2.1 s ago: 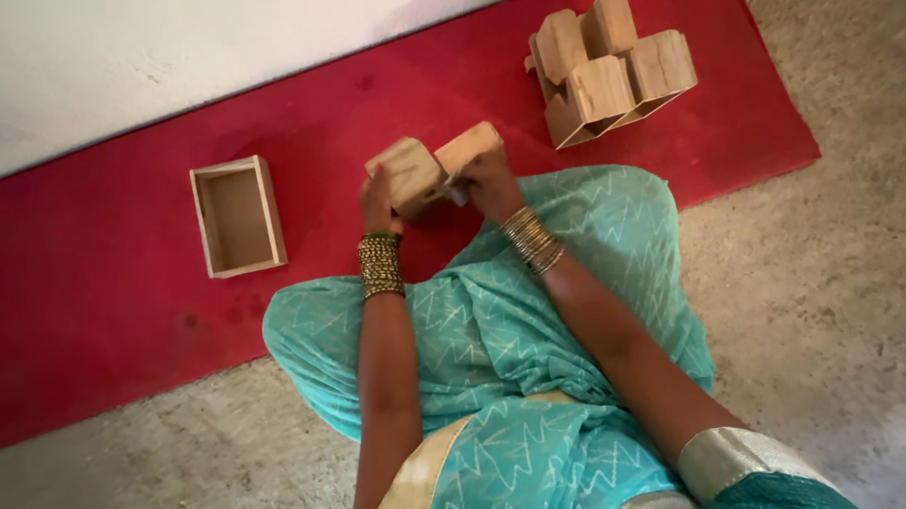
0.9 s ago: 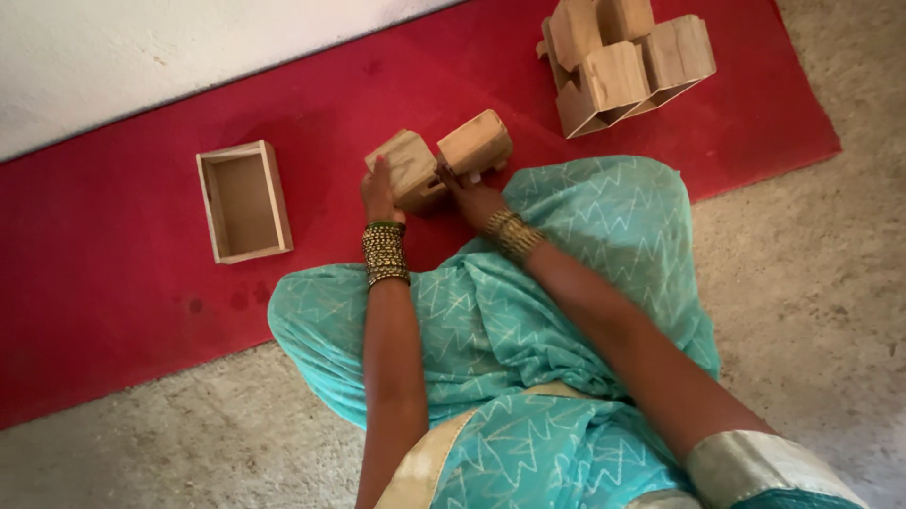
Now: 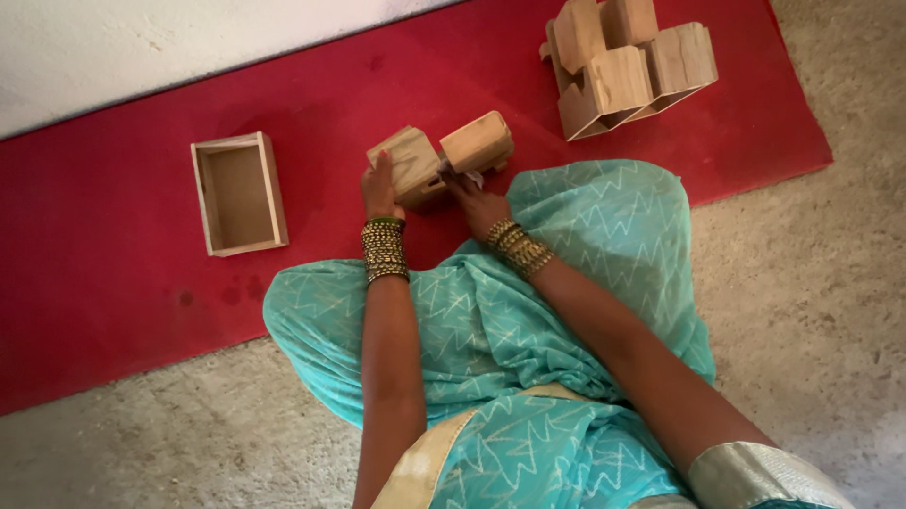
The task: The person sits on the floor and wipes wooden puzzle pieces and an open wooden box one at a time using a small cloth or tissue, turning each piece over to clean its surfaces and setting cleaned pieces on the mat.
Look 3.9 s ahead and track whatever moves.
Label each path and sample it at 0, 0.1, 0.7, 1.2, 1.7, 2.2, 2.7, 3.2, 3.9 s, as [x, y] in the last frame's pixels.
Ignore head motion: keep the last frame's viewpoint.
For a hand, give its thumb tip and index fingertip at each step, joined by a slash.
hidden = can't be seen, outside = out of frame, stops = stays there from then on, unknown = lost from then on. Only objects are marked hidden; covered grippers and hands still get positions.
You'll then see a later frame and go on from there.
wooden train-shaped puzzle piece: [439, 160] [440, 160] [440, 154] [426, 168] [429, 165] [409, 137] [427, 122] [427, 112] [424, 128]
small white cloth: [471, 178] [471, 179] [489, 175] [492, 119] [510, 120] [513, 137] [428, 186] hidden hidden
left hand: [378, 129]/[393, 140] [379, 131]/[395, 140] [376, 124]/[393, 141] [357, 129]/[378, 138] [359, 131]/[377, 136] [337, 144]/[361, 133] [380, 156]/[415, 120] [381, 156]/[400, 118] [399, 149]/[433, 144]
right hand: [464, 198]/[434, 158] [458, 193]/[429, 152] [476, 192]/[468, 166] [469, 123]/[471, 99] [501, 103]/[496, 91] [524, 121]/[529, 92] [421, 169]/[408, 150] [392, 155]/[370, 117] [428, 104]/[425, 71]

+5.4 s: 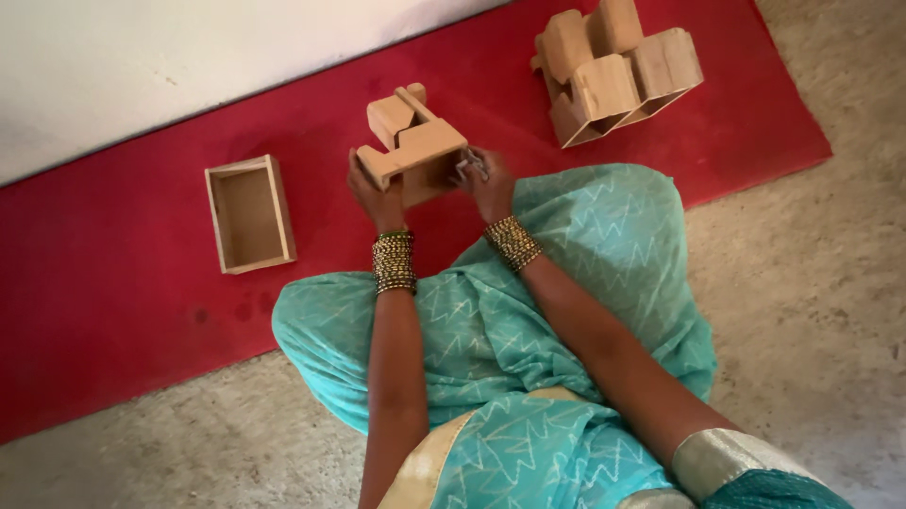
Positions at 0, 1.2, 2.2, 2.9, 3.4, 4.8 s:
wooden train-shaped puzzle piece: [411, 144] [459, 141] [698, 2] [724, 33] [704, 50] [704, 50]
open wooden box: [251, 215] [251, 215] [251, 215] [267, 214] [377, 133] [443, 151]
small white cloth: [470, 165] [504, 170] [701, 83] [732, 94] [733, 109] hidden
left hand: [404, 153]/[343, 127] [496, 193]/[429, 126] [333, 175]/[267, 178] [304, 201]/[287, 212] [366, 134]/[375, 146] [418, 166]/[434, 174]
right hand: [465, 154]/[468, 134] [496, 151]/[492, 139] [735, 33]/[733, 32] [764, 38]/[755, 37] [718, 83]/[737, 75] [410, 66]/[402, 15]

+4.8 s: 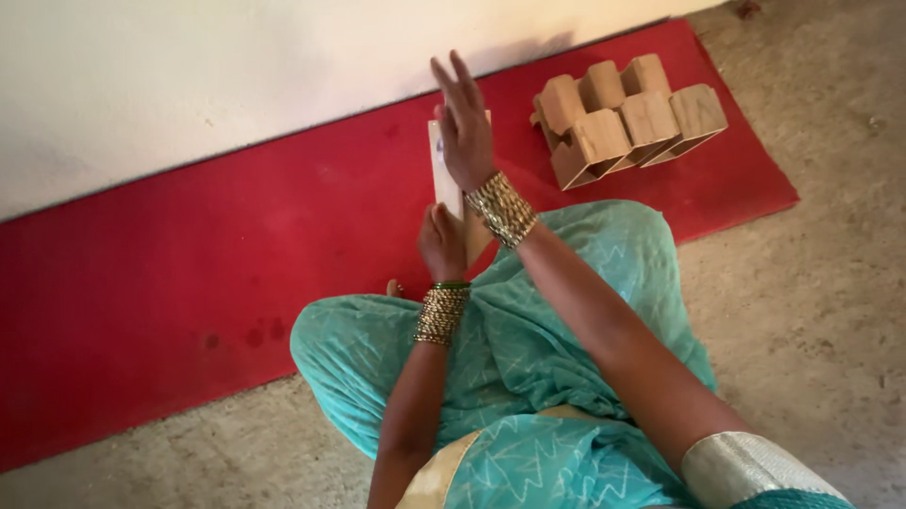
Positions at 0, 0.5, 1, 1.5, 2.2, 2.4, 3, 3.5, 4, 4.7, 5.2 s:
open wooden box: [459, 184] [454, 169] [456, 184] [483, 194] [469, 184] [465, 193] [441, 180] [425, 185] [448, 186] [435, 177] [441, 189]
small white cloth: hidden hidden hidden [467, 185] [474, 183] [476, 182] [482, 180] [439, 190] [424, 197] [427, 223] [428, 242]
left hand: [433, 199]/[446, 208] [422, 199]/[439, 213] [419, 209]/[430, 227] [419, 203]/[449, 204] [393, 215]/[418, 239] [384, 217]/[406, 239] [362, 212]/[376, 190] [418, 197]/[369, 174] [432, 198]/[394, 167] [410, 199]/[369, 172] [410, 199]/[375, 167]
right hand: [432, 111]/[427, 70] [436, 170]/[423, 134] [478, 115]/[451, 121] [458, 155]/[456, 159] [446, 178]/[439, 163] [451, 191]/[444, 176] [503, 151]/[490, 168] [440, 179]/[448, 171] [434, 198]/[428, 187] [435, 255]/[440, 244] [438, 270]/[435, 237]

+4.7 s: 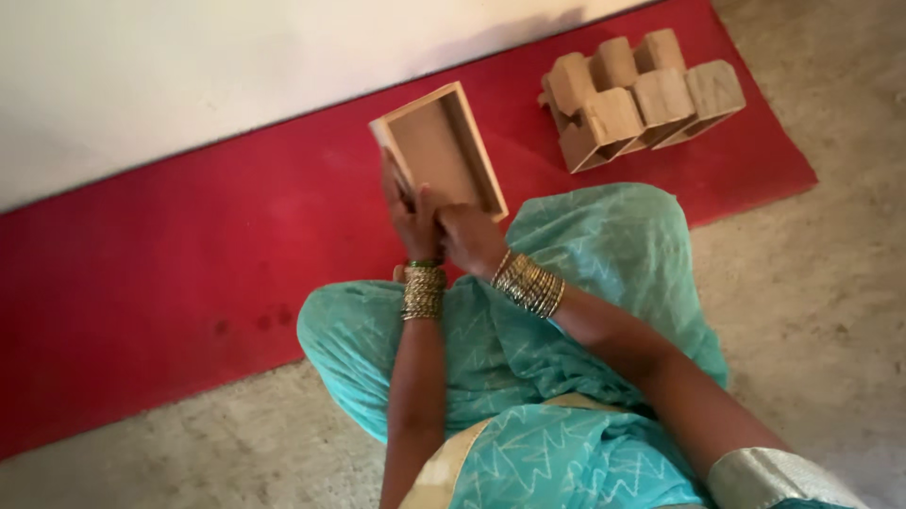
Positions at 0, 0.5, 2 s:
open wooden box: [440, 160] [442, 174] [444, 178]
small white cloth: [432, 207] [434, 227] hidden
left hand: [416, 183]/[374, 156] [416, 183]/[380, 151] [452, 192]/[419, 148]
right hand: [441, 240]/[446, 229] [444, 255]/[441, 221] [451, 187]/[443, 189]

